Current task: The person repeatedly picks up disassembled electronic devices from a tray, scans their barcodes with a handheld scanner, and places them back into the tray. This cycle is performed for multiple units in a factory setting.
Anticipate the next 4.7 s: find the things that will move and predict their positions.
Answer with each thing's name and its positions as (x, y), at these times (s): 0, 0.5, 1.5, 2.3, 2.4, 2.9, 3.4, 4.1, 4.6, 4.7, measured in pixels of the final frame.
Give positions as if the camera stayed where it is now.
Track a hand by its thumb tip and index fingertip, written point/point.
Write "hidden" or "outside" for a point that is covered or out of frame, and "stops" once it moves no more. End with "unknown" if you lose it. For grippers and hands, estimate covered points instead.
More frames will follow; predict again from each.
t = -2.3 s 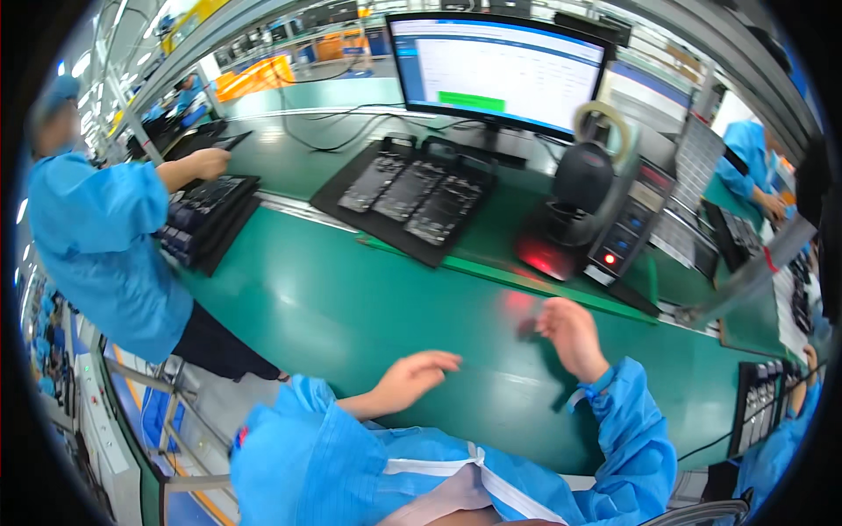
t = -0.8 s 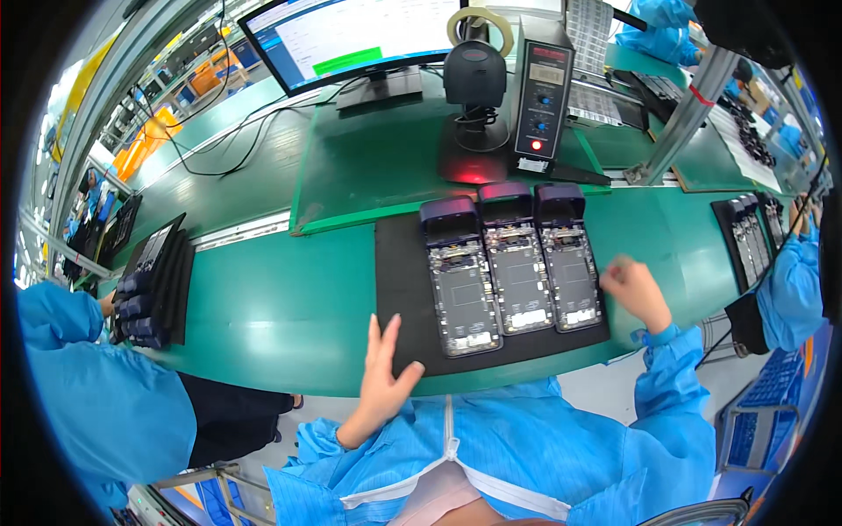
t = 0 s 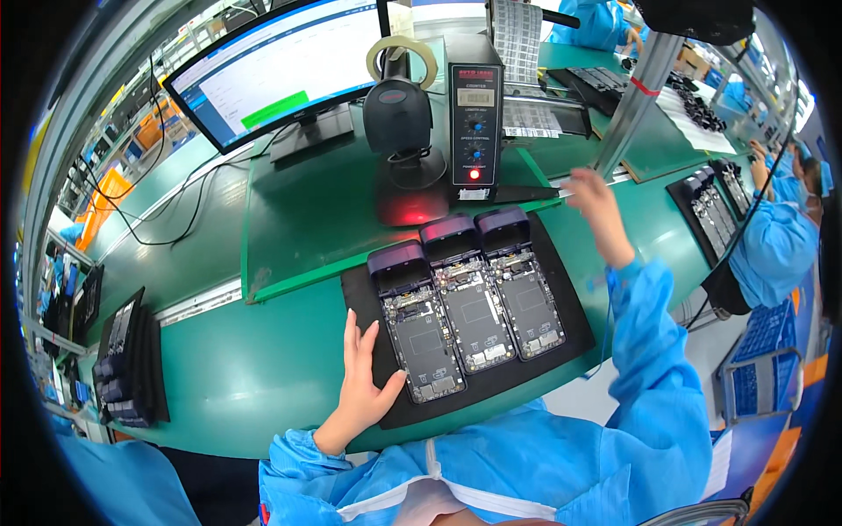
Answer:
open purple handheld device: (416, 322) (412, 332) (319, 252) (343, 276) (340, 281) (401, 329) (385, 333) stops
open purple handheld device: (468, 295) (468, 295) (468, 295) (468, 295) (468, 295) (468, 295) (468, 295) (331, 203) (373, 239) (379, 245)
white barcode label: hidden (539, 143) (439, 223) (415, 271) (408, 281) (382, 261) (372, 263) stops
white barcode label: hidden hidden hidden hidden hidden hidden (517, 133) (515, 155) (448, 212) (440, 222)
left hand: (401, 373)/(374, 323) (418, 347)/(417, 320) (369, 272)/(357, 244) (399, 305)/(379, 261) (395, 303)/(376, 265) (400, 351)/(356, 306) (457, 331)/(424, 291) (356, 213)/(363, 202) (422, 276)/(414, 254) (425, 280)/(421, 261)
right hand: (573, 185)/(572, 171) (552, 127)/(545, 144) (427, 255)/(427, 207) (405, 291)/(417, 257) (400, 316)/(410, 262) (555, 145)/(552, 154) (535, 131)/(530, 138) (530, 119)/(529, 144) (441, 249)/(449, 204) (437, 257)/(446, 211)

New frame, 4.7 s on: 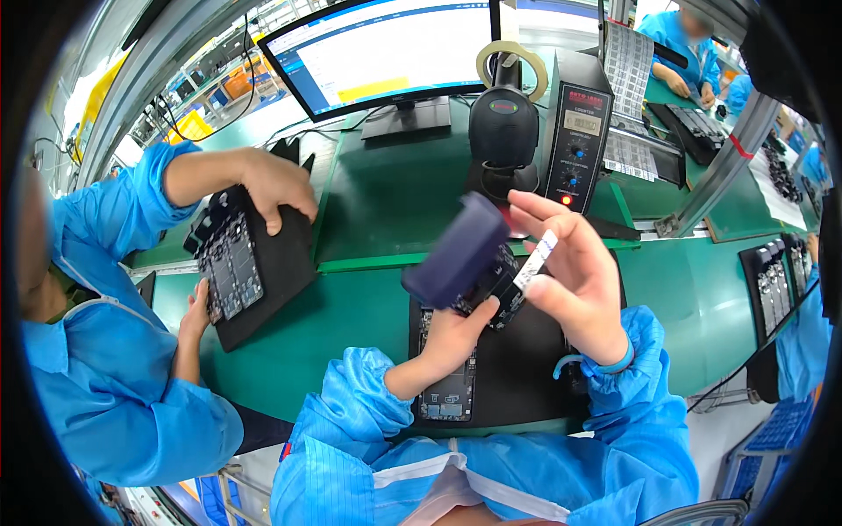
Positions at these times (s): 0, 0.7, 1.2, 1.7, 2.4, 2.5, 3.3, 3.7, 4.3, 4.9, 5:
open purple handheld device: (467, 263) (508, 279) (518, 341) stops
open purple handheld device: (583, 320) (583, 320) (584, 321) (536, 339) (477, 293) (465, 286) (503, 307) (522, 296) (520, 321) (621, 330) (615, 340)
white barcode label: (535, 259) (528, 268) (525, 260) (512, 261) stops
white barcode label: hidden hidden hidden hidden (557, 198) (500, 178) (604, 312) (573, 319) (504, 351) (618, 245) (614, 259)
left hand: (495, 297)/(495, 276) (504, 320)/(506, 293) (506, 369)/(490, 323) (550, 378)/(554, 349) (484, 330)/(499, 300) (473, 315)/(485, 286) (511, 306)/(503, 251) (529, 300)/(516, 245) (537, 349)/(547, 297) (437, 401)/(421, 354) (442, 405)/(425, 359)
right hand: (520, 287)/(539, 242) (528, 271)/(550, 240) (586, 258)/(592, 238) (573, 228)/(586, 219) (576, 183)/(567, 184) (514, 197)/(509, 189) (557, 351)/(600, 283) (573, 353)/(580, 294) (523, 393)/(520, 318) (635, 332)/(639, 314) (628, 342)/(635, 325)

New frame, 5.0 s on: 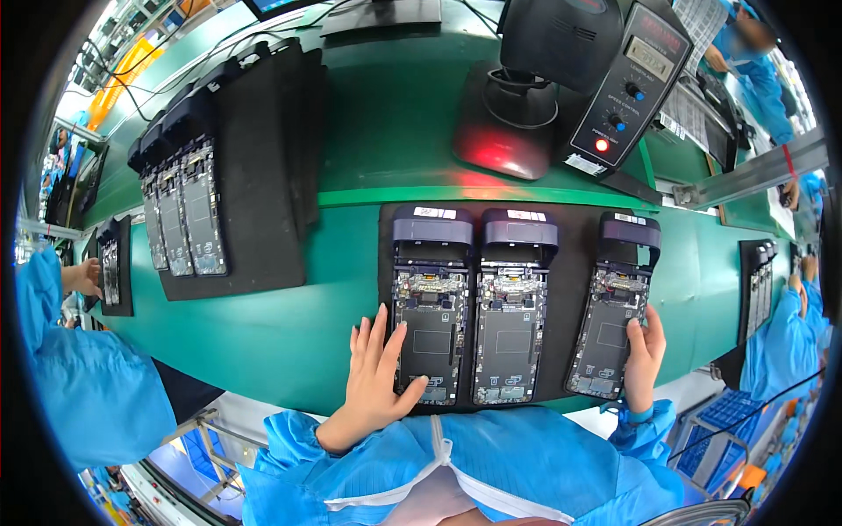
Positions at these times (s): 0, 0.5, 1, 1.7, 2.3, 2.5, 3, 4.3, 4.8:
black foam tray: (516, 308) (516, 308) (516, 308) (516, 308) (534, 311) (555, 321) (689, 350) (740, 247) (720, 150)
open purple handheld device: (429, 306) (429, 306) (429, 306) (429, 306) (433, 315) (460, 307) (693, 303) (729, 186) (698, 90)
open purple handheld device: (510, 308) (510, 308) (510, 308) (510, 308) (509, 317) (532, 321) (693, 345) (739, 218) (722, 132)
open purple handheld device: (613, 308) (595, 305) (592, 307) (580, 309) (593, 322) (611, 342) (704, 394) (753, 257) (735, 154)
white barcode label: (435, 213) (435, 213) (435, 213) (435, 213) (440, 216) (493, 206) hidden hidden hidden
white barcode label: (526, 216) (526, 216) (526, 216) (526, 216) (528, 219) (574, 230) hidden hidden hidden
white barcode label: (630, 220) (614, 224) (614, 225) (589, 218) (576, 209) (617, 230) hidden hidden hidden
left hand: (421, 379)/(399, 325) (404, 376)/(393, 338) (402, 380)/(392, 339) (407, 389)/(399, 339) (372, 361)/(385, 305) (403, 363)/(413, 288) (647, 276)/(657, 271) (692, 247)/(700, 231) (691, 254)/(698, 246)
right hand: (632, 320)/(640, 299) (611, 325)/(616, 309) (607, 339)/(622, 304) (594, 338)/(610, 301) (622, 302)/(611, 291) (635, 326)/(627, 311) (693, 415)/(694, 402) (761, 307)/(760, 304) (731, 180)/(735, 198)

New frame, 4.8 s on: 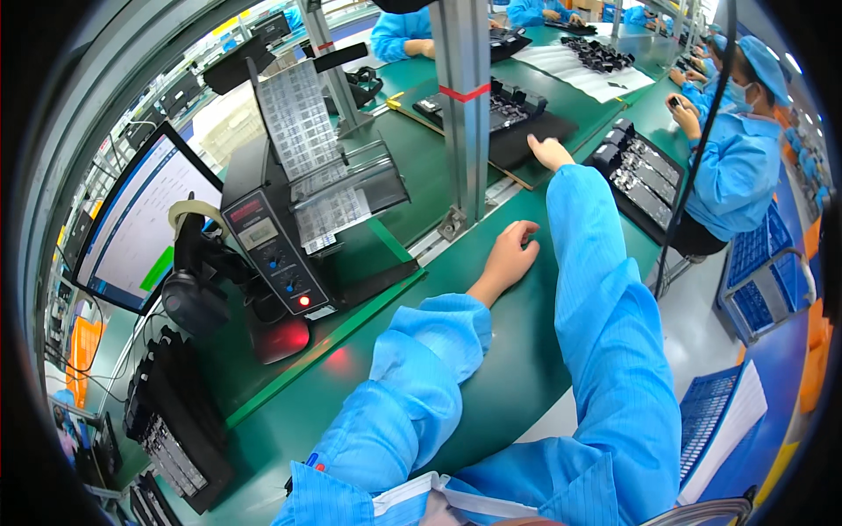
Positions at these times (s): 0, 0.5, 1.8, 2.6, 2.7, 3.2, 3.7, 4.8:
black foam tray: (500, 128) (481, 122) stops
open purple handheld device: (489, 112) (456, 111) hidden hidden hidden hidden hidden hidden
open purple handheld device: (513, 113) (494, 112) hidden hidden hidden hidden hidden hidden
black foam tray: (178, 427) (178, 427) (176, 458) (364, 463) (366, 459) (352, 439) stops
open purple handheld device: (154, 469) (154, 469) (148, 482) (280, 480) (280, 475) (306, 447) (306, 447) (196, 381)
open purple handheld device: (164, 461) (164, 461) (158, 479) (316, 490) (314, 487) (317, 461) stops
open purple handheld device: (177, 451) (177, 451) (173, 449) (374, 441) (378, 438) (395, 395) stops
white barcode label: hidden hidden hidden hidden hidden hidden (328, 233) (267, 361)
left hand: (533, 243)/(535, 229) (497, 273)/(495, 260) (165, 493)/(171, 495) (300, 510)/(277, 493) (306, 506)/(280, 490) (340, 501)/(310, 479) (288, 470)/(278, 447) (206, 378)/(210, 358)
right hand: (530, 137)/(551, 141) (516, 185)/(515, 176) (206, 446)/(196, 421) (476, 435)/(469, 411) (478, 418)/(475, 392) (443, 401)/(429, 369) (341, 230)/(353, 224) (253, 332)/(274, 344)

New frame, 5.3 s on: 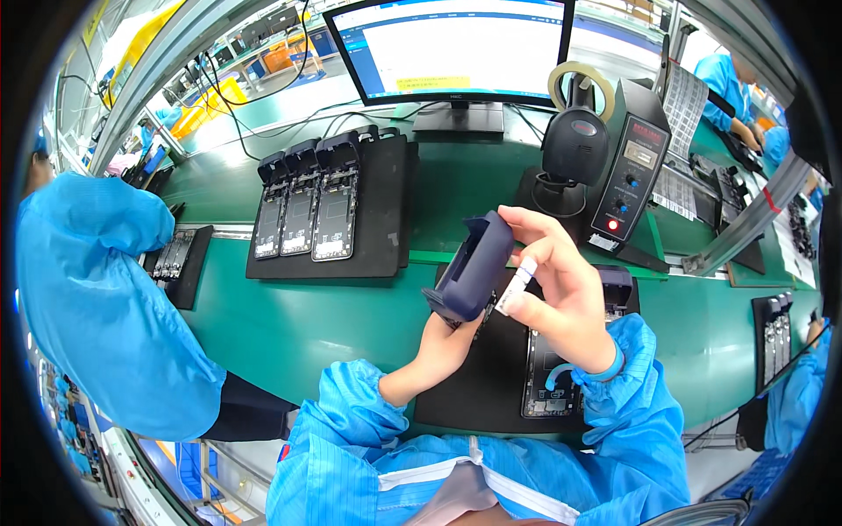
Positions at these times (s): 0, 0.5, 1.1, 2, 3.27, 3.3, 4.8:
open purple handheld device: (471, 270) (496, 298) (465, 348) stops
open purple handheld device: (550, 362) (550, 362) (550, 362) (541, 335) (529, 310) (527, 318) (529, 356)
open purple handheld device: (612, 302) (612, 302) (612, 302) (612, 302) (612, 302) (612, 302) (488, 222)
white barcode label: (516, 285) (525, 311) (466, 266) stops
white barcode label: hidden hidden hidden (565, 210) (511, 268) (510, 257) hidden
left hand: (479, 308)/(482, 288) (499, 320)/(496, 289) (466, 367)/(431, 305) (535, 371)/(546, 345) (533, 352)/(535, 316) (531, 362)/(533, 323) (492, 236)/(499, 220)
right hand: (500, 310)/(518, 272) (510, 319)/(532, 289) (696, 224)/(686, 230) (592, 209)/(579, 219) (614, 254)/(612, 237) (620, 247)/(615, 240) (602, 195)/(590, 200)

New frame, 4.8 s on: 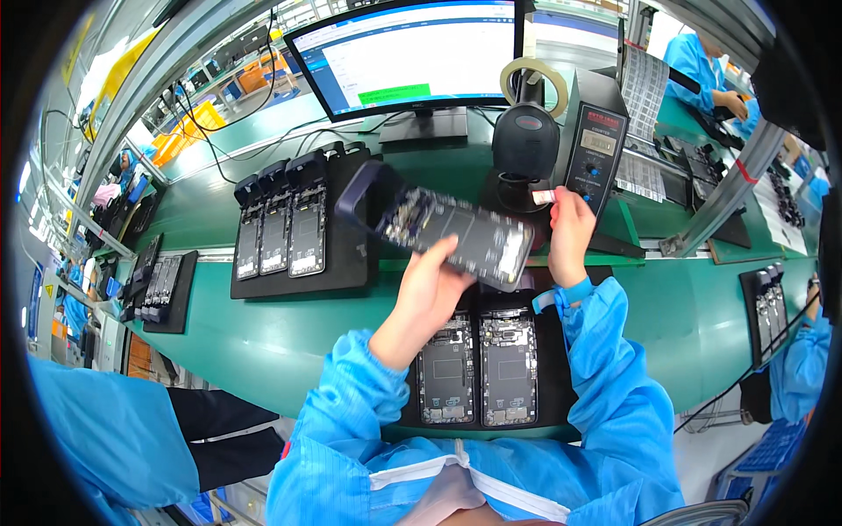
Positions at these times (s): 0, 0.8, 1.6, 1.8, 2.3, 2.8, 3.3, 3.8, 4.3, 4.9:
black foam tray: (493, 352) (493, 352) (493, 352) (493, 352) (493, 352) (507, 350) (625, 368) (773, 312) (758, 299) hidden
open purple handheld device: (446, 362) (446, 362) (446, 362) (446, 362) (446, 362) (452, 349) (583, 361) (769, 310) (761, 306) hidden
open purple handheld device: (508, 355) (508, 355) (508, 355) (508, 355) (508, 355) (512, 346) (632, 370) (784, 308) (775, 296) hidden
open purple handheld device: (437, 226) (503, 302) (471, 331) (533, 304) (600, 347) (567, 352) (656, 369) (794, 306) (784, 291) hidden
white barcode label: (427, 272) (427, 272) (427, 272) (427, 272) (427, 272) (449, 272) (602, 287) (781, 255) (766, 257) hidden
white barcode label: hidden hidden hidden hidden (509, 276) (510, 274) (632, 293) (782, 253) (773, 250) hidden
white barcode label: (545, 197) (542, 336) (457, 356) (502, 234) (600, 268) (565, 275) (673, 298) hidden hidden hidden
left hand: (451, 239)/(458, 222) (492, 319)/(493, 272) (491, 333)/(496, 289) (455, 365)/(454, 312) (421, 389)/(413, 354) (400, 370)/(398, 339) (536, 377)/(547, 345) (747, 325)/(747, 301) (748, 332)/(739, 308) (371, 346)/(365, 329)
right hand: (562, 187)/(552, 193) (519, 378)/(543, 310) (528, 321)/(526, 241) (568, 334)/(573, 290) (612, 358)/(620, 335) (619, 395)/(641, 370) (677, 425)/(685, 414) (810, 342)/(812, 335) (777, 317)/(784, 320) (650, 335)/(648, 304)

